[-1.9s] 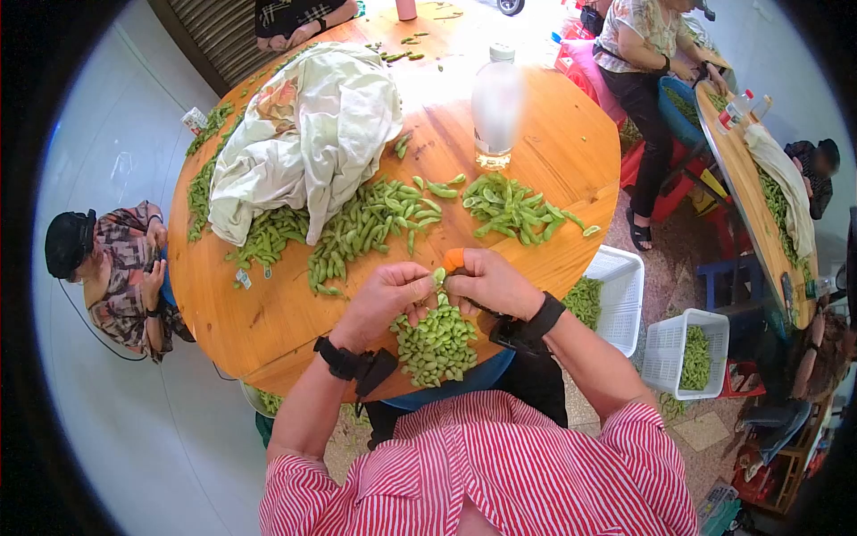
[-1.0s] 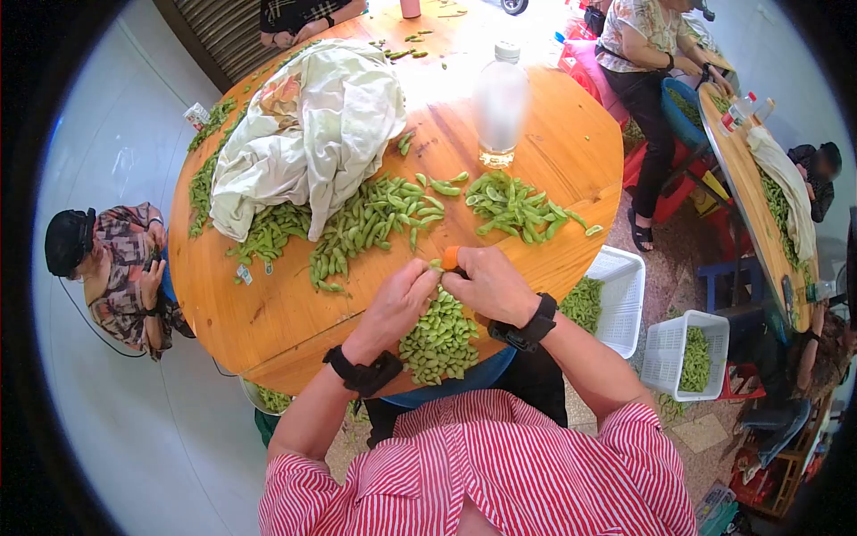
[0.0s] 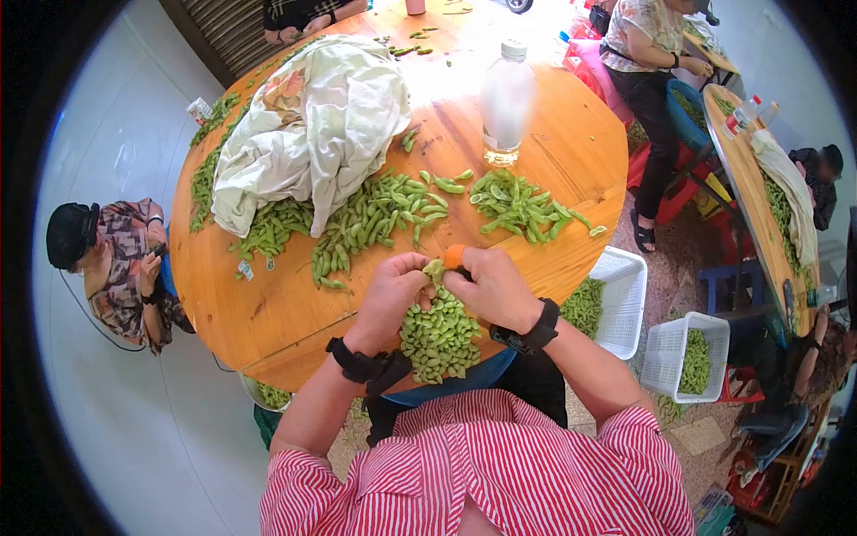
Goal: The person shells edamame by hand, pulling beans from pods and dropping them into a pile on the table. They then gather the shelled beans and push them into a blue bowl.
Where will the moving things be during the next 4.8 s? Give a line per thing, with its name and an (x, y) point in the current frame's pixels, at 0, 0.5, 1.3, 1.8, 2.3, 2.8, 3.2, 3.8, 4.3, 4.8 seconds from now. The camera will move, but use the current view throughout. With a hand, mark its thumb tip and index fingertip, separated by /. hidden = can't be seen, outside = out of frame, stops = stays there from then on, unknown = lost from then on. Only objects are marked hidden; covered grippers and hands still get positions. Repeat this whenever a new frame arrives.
small black-handled knife: (461, 272) (478, 259) (503, 239) (480, 257) (466, 260) (467, 261) (466, 261) (468, 264) (467, 271) (464, 278)
green edamame pod: (434, 269) (494, 225) hidden hidden hidden hidden hidden hidden hidden hidden
green edamame pod: hidden hidden hidden hidden (437, 254) (444, 257) (446, 259) (447, 263) (442, 272) (434, 283)
left hand: (427, 276)/(437, 271) (447, 296)/(448, 286) (405, 237)/(398, 235) (400, 229)/(397, 228) (434, 259)/(432, 256) (441, 270)/(433, 266) (441, 271)/(433, 266) (439, 274)/(433, 263) (432, 267)/(439, 276) (428, 271)/(428, 291)
right hand: (449, 276)/(457, 277) (506, 228)/(513, 230) (501, 240)/(500, 232) (473, 260)/(470, 249) (455, 265)/(449, 260) (457, 265)/(452, 265) (461, 263)/(456, 255) (459, 267)/(454, 269) (455, 275)/(458, 271) (448, 287)/(460, 284)

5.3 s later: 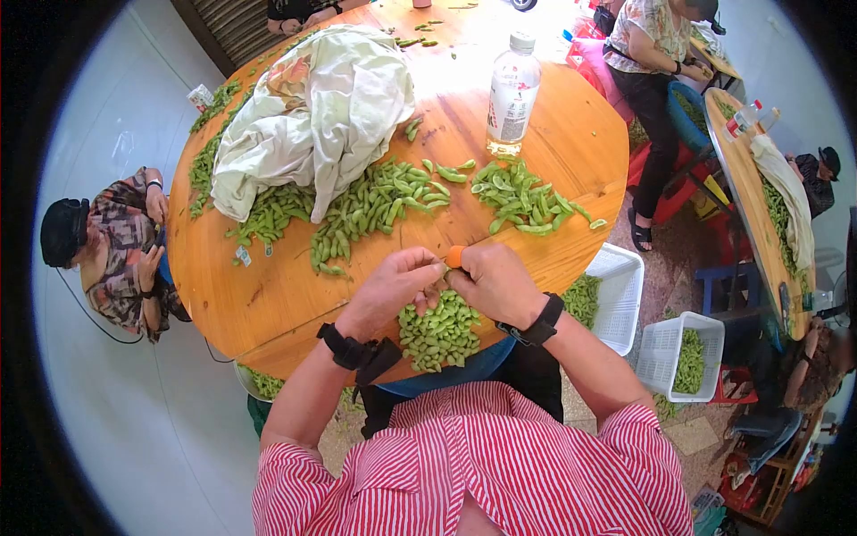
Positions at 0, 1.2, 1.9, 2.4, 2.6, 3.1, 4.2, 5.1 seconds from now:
green edamame pod: (443, 272) (444, 277) (502, 223) hidden hidden hidden hidden hidden
left hand: (441, 265)/(441, 274) (439, 280)/(443, 267) (405, 292)/(417, 282) (408, 282)/(413, 271) (414, 300)/(420, 287) (414, 299)/(419, 284) (410, 300)/(409, 290) (407, 285)/(406, 282)
right hand: (451, 275)/(465, 275) (455, 289)/(462, 283) (521, 219)/(521, 215) (549, 223)/(547, 215) (522, 244)/(524, 236) (466, 294)/(466, 284) (442, 286)/(451, 280) (451, 301)/(458, 296)

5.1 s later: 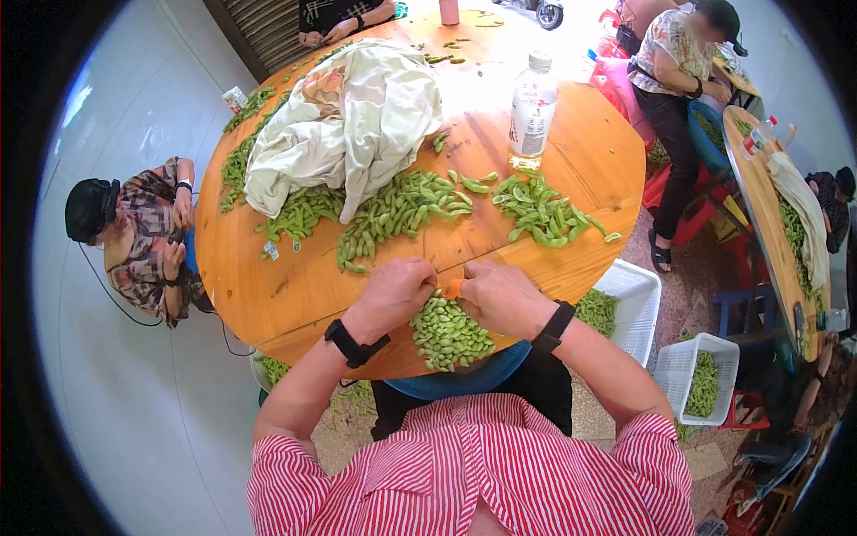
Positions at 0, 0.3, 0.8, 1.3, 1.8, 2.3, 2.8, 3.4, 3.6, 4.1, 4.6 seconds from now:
pile of empty edamame shells: (541, 210) (541, 210) (541, 210) (541, 210) (541, 210) (553, 210) (595, 222) (683, 267) (683, 267) hidden hidden
pile of shelled edamame beans: (450, 334) (452, 329) (452, 329) (452, 329) (452, 329) (452, 329) (452, 329) (452, 329) (452, 329) (452, 329) (468, 322)
blue plastic bowl: (458, 379) (458, 379) (458, 379) (458, 379) (468, 363) (466, 353) (469, 351) (474, 344) (472, 347) (461, 366) (467, 367)
left hand: (428, 286)/(427, 283) (424, 267)/(422, 262) (441, 264)/(435, 252) (424, 258)/(412, 243) (494, 254)/(486, 243) (514, 235)/(514, 171) (554, 238)/(559, 186) (639, 277)/(647, 250) (600, 273)/(611, 256) (418, 305)/(416, 287) (463, 338)/(430, 295)
right hand: (468, 302)/(475, 299) (466, 295)/(477, 288) (515, 290)/(510, 274) (561, 352)/(553, 349) (520, 364)/(518, 362) (521, 358)/(519, 360) (524, 354)/(522, 357) (525, 359)/(520, 362) (521, 359)/(516, 362) (517, 361)/(516, 365) (528, 351)/(525, 347)

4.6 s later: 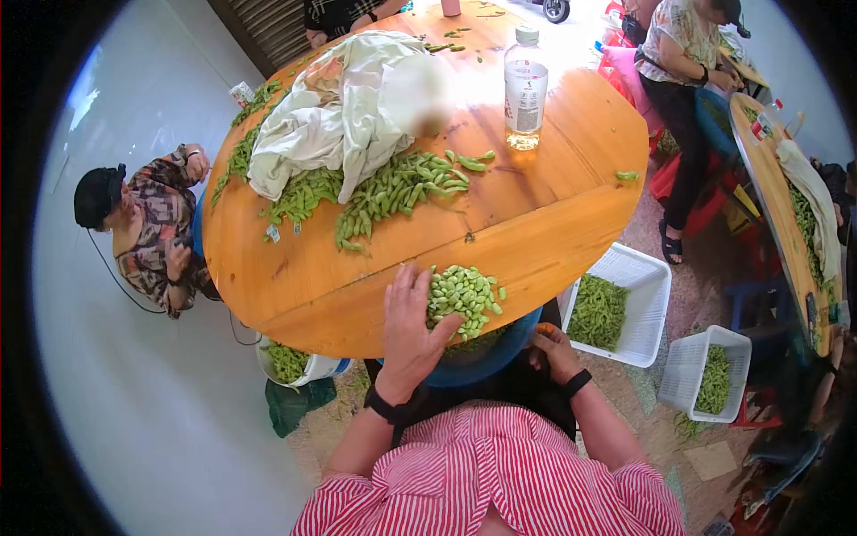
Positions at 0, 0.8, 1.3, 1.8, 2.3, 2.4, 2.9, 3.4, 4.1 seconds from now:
pile of shelled edamame beans: (462, 299) (476, 297) (494, 307) (487, 355) stops
left hand: (457, 315)/(424, 271) (471, 377)/(476, 357) (503, 311)/(498, 273) (486, 366)/(491, 353) (476, 334)/(458, 298) (506, 331)/(489, 291) (479, 336)/(473, 307) (527, 263)/(492, 209) (483, 189)/(484, 170)
right hand: (531, 336)/(528, 332) (519, 384)/(515, 375) (520, 384)/(517, 376) (519, 383)/(516, 377) (518, 384)/(515, 379) (518, 384)/(515, 378) (527, 387)/(523, 387) (541, 386)/(536, 384) (532, 392)/(525, 389)

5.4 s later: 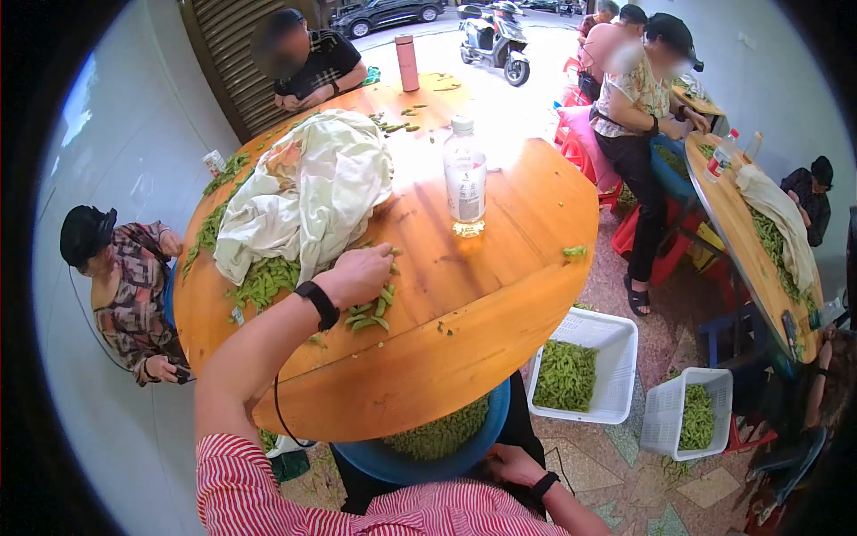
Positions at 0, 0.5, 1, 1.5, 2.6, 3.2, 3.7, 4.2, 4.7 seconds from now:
green edamame pod: hidden hidden hidden hidden hidden (382, 394) (393, 409) (389, 406) (382, 398)
pile of whole edamame pods: (364, 295) (344, 293) stops
left hand: (382, 277)/(382, 271) (451, 346)/(434, 298) (536, 337)/(514, 284) (582, 310)/(569, 252) (357, 353)/(354, 334) (374, 399)/(385, 401) (383, 418)/(386, 410) (384, 421)/(381, 414) (371, 398)/(380, 404)
right hand: (489, 465)/(483, 459) (491, 466)/(484, 459) (492, 468)/(485, 460) (493, 463)/(486, 457) (487, 463)/(479, 459) (415, 406)/(409, 398) (408, 409)/(404, 399) (404, 411)/(401, 397) (395, 394)/(392, 390)

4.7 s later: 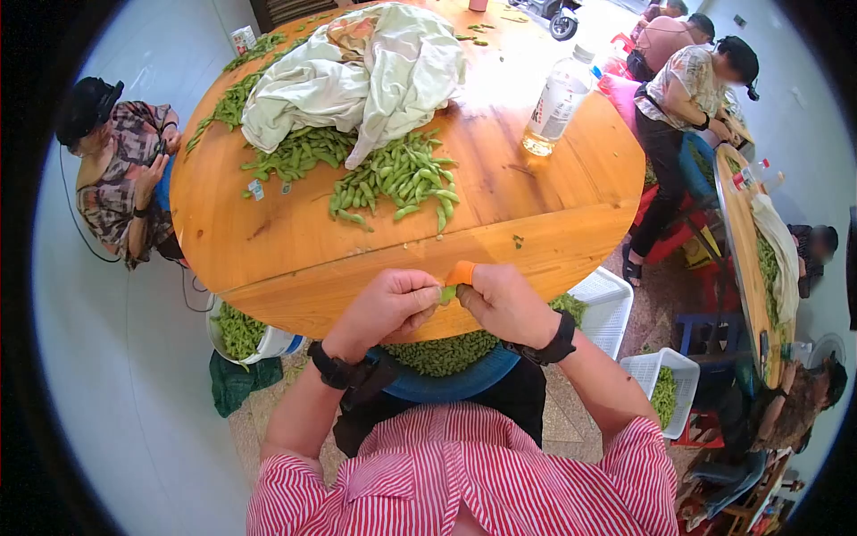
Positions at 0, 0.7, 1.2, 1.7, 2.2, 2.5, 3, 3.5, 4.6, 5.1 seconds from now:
small black-handled knife: hidden (458, 262) (459, 253) hidden hidden hidden (474, 243) (480, 240) (483, 239) (496, 269)
green edamame pod: (447, 293) (437, 264) (438, 251) (437, 241) (441, 248) (443, 252) (448, 243) (453, 245) (455, 239) (459, 241)
left hand: (437, 292)/(442, 301) (431, 274)/(422, 268) (431, 246)/(437, 262) (432, 252)/(431, 246) (429, 250)/(433, 243) (434, 251)/(440, 248) (445, 247)/(451, 243) (447, 248)/(452, 242) (443, 240)/(442, 226) (448, 244)/(452, 240)
right hand: (464, 290)/(461, 286) (453, 266)/(449, 266) (455, 257)/(456, 263) (454, 255)/(458, 254) (452, 255)/(459, 253) (456, 258)/(465, 258) (457, 246)/(467, 248) (459, 244)/(459, 248) (461, 239)/(459, 246) (467, 237)/(460, 242)

